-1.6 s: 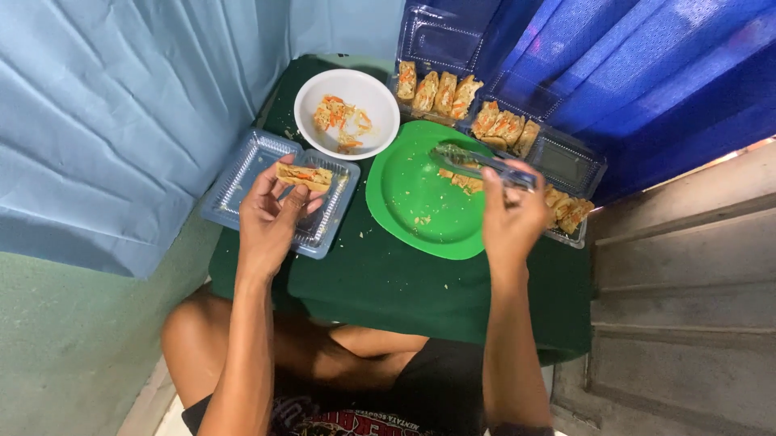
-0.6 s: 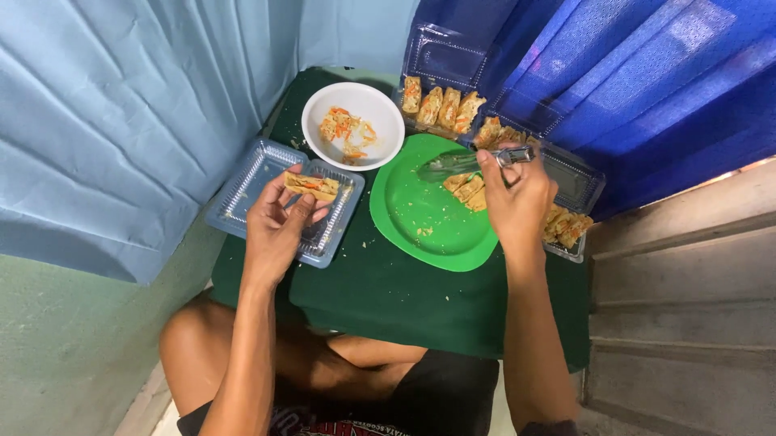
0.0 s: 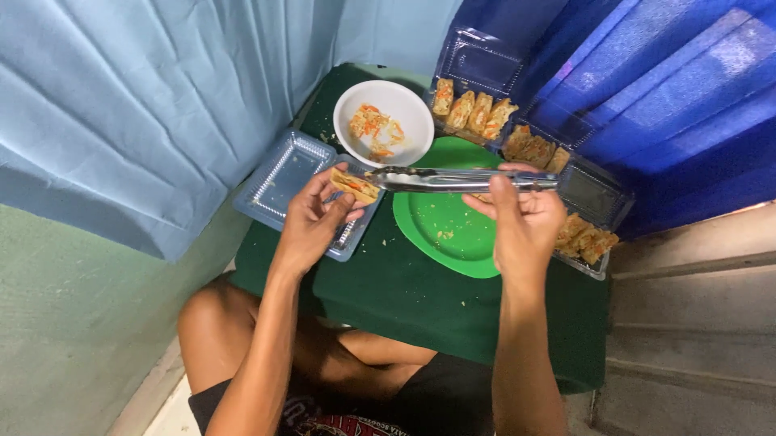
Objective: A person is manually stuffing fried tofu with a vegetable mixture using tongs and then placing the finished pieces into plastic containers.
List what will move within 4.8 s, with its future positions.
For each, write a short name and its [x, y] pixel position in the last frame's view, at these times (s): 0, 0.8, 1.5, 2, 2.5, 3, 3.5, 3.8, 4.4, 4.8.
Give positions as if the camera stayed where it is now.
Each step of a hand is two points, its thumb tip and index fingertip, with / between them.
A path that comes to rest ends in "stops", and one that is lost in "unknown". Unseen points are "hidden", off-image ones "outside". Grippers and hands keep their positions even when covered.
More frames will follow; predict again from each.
stuffed fried tofu piece: [354, 185] [352, 191] [312, 176] [313, 180] [308, 177] stops
metal tongs: [463, 180] [451, 183] [463, 177] [396, 166] [404, 182] [392, 190] [387, 211] [420, 186] [402, 207] [403, 211]
left hand: [351, 197]/[345, 164] [347, 199]/[344, 168] [306, 186]/[297, 157] [307, 190]/[298, 161] [305, 186]/[294, 158] stops
right hand: [501, 178]/[504, 170] [479, 181]/[484, 172] [489, 177]/[495, 167] [385, 172]/[400, 154] [412, 183]/[419, 171] [406, 196]/[417, 182] [403, 211]/[409, 198] [437, 189]/[440, 179] [419, 204]/[425, 193] [423, 210]/[429, 196]

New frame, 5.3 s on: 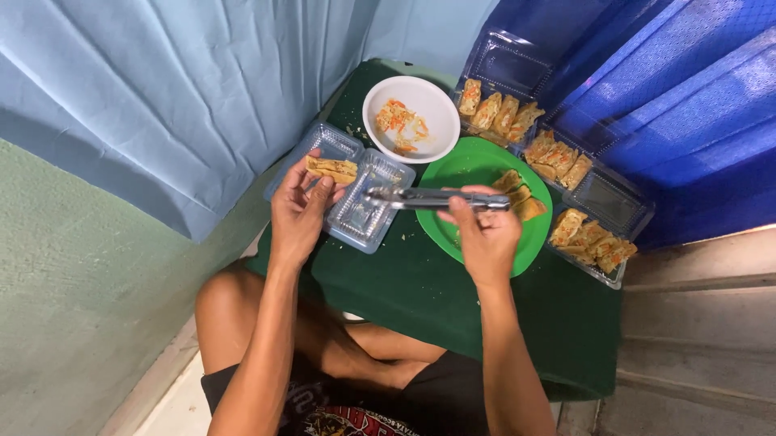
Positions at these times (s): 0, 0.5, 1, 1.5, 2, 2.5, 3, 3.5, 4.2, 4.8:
stuffed fried tofu piece: [332, 170] [345, 178] [341, 179] [349, 178] [386, 183] [391, 181] stops
metal tongs: [436, 199] [436, 184] [469, 187] [527, 203] [543, 240] [519, 190] [516, 200] stops
plain fried tofu piece: [531, 210] [531, 210] [531, 210] [531, 210] [531, 210] [531, 210] [531, 210] [531, 210] [534, 181] [532, 164]
left hand: [329, 178]/[317, 150] [344, 186]/[336, 156] [338, 189]/[329, 159] [344, 188]/[334, 158] [382, 194]/[376, 164] [388, 191]/[381, 161] [390, 188]/[384, 160] stops
right hand: [456, 200]/[461, 192] [471, 189]/[479, 178] [485, 188]/[499, 181] [547, 209]/[559, 205] [571, 231]/[578, 227] [523, 206]/[547, 201] [483, 228]/[482, 229] [541, 218]/[533, 196] [534, 196]/[538, 188] [539, 219]/[524, 200]

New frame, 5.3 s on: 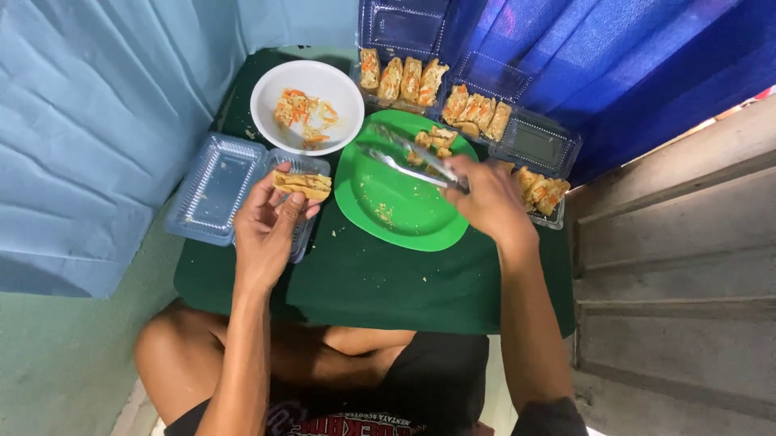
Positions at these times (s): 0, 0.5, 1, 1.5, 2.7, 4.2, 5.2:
stuffed fried tofu piece: [302, 185] [299, 184] [302, 185] [301, 185] [353, 207] [354, 201] [357, 194]
left hand: [297, 194]/[288, 165] [295, 193]/[286, 164] [299, 192]/[288, 163] [298, 194]/[287, 166] [350, 215]/[340, 192] [349, 208]/[343, 183] [353, 201]/[345, 174]
right hand: [453, 194]/[447, 169] [451, 201]/[439, 192] [433, 209]/[413, 195] [400, 209]/[367, 208] [403, 214]/[371, 214] [362, 195]/[351, 166] [373, 191]/[342, 162]

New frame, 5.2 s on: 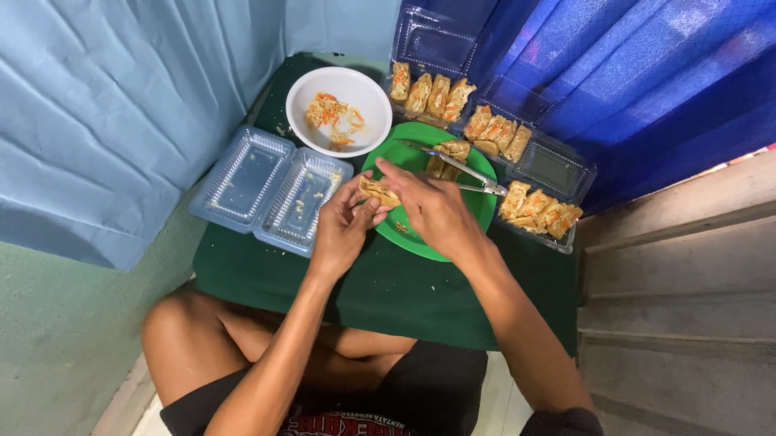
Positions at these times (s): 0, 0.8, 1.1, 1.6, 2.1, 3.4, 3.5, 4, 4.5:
left hand: [375, 199]/[370, 173] [374, 197]/[367, 173] [372, 196]/[366, 173] [375, 201]/[368, 175] [377, 205]/[375, 177] [382, 204]/[378, 172] [382, 203]/[376, 170] [380, 203]/[376, 171] [387, 204]/[387, 180]
right hand: [398, 189]/[374, 158] [409, 237]/[396, 231] [410, 240]/[401, 231] [416, 193]/[415, 169] [380, 191]/[362, 174] [395, 197]/[389, 190] [406, 188]/[396, 180] [406, 195]/[399, 188] [398, 195]/[393, 188]

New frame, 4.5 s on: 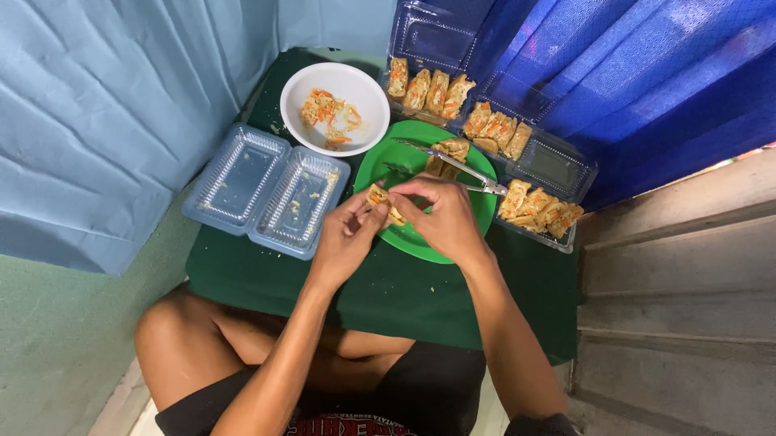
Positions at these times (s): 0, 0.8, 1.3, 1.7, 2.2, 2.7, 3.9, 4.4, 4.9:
stuffed fried tofu piece: [386, 203] [381, 204] [382, 203] [382, 201] [389, 195] [400, 195] [414, 223] stops
left hand: [383, 209]/[384, 185] [377, 200]/[382, 188] [366, 195]/[379, 188] [368, 194]/[379, 185] [368, 196]/[366, 175] [373, 206]/[375, 203] [364, 230]/[370, 211] [370, 232]/[371, 214] [367, 228]/[367, 209]
right hand: [395, 200]/[389, 193] [396, 201]/[388, 185] [398, 196]/[383, 188] [387, 209]/[390, 185] [391, 213]/[398, 180] [401, 209]/[407, 181] [413, 230]/[420, 218] stops

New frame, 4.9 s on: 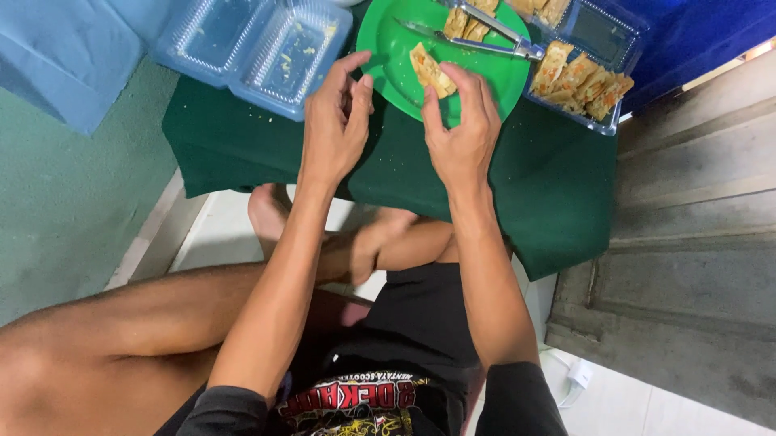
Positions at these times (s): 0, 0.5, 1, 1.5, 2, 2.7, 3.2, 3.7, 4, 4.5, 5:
stuffed fried tofu piece: [432, 71] [427, 74] [413, 79] [403, 7] [407, 12] [407, 16] [399, 28] [377, 28] [383, 55] [357, 42] [378, 56]
metal tongs: [475, 29] [475, 29] [475, 29] [475, 29] [475, 29] [475, 29] [475, 29] [475, 29] [475, 29] [459, 36] [494, 79]
left hand: [368, 82]/[369, 57] [360, 85]/[377, 81] [395, 89]/[391, 48] [401, 20]/outside [404, 27]/outside [406, 26]/outside [396, 24]/[402, 11] [370, 11]/[375, 14] [382, 54]/[374, 38] [359, 43]/[342, 21] [382, 62]/[364, 35]
right hand: [430, 93]/[442, 66] [423, 90]/[438, 65] [415, 96]/[420, 83] [410, 22]/[419, 1] [405, 17]/outside [425, 21]/[420, 15] [419, 36]/[419, 36] [426, 54]/[411, 57] [452, 52]/[427, 39] [482, 71]/[488, 33] [525, 111]/[515, 80]

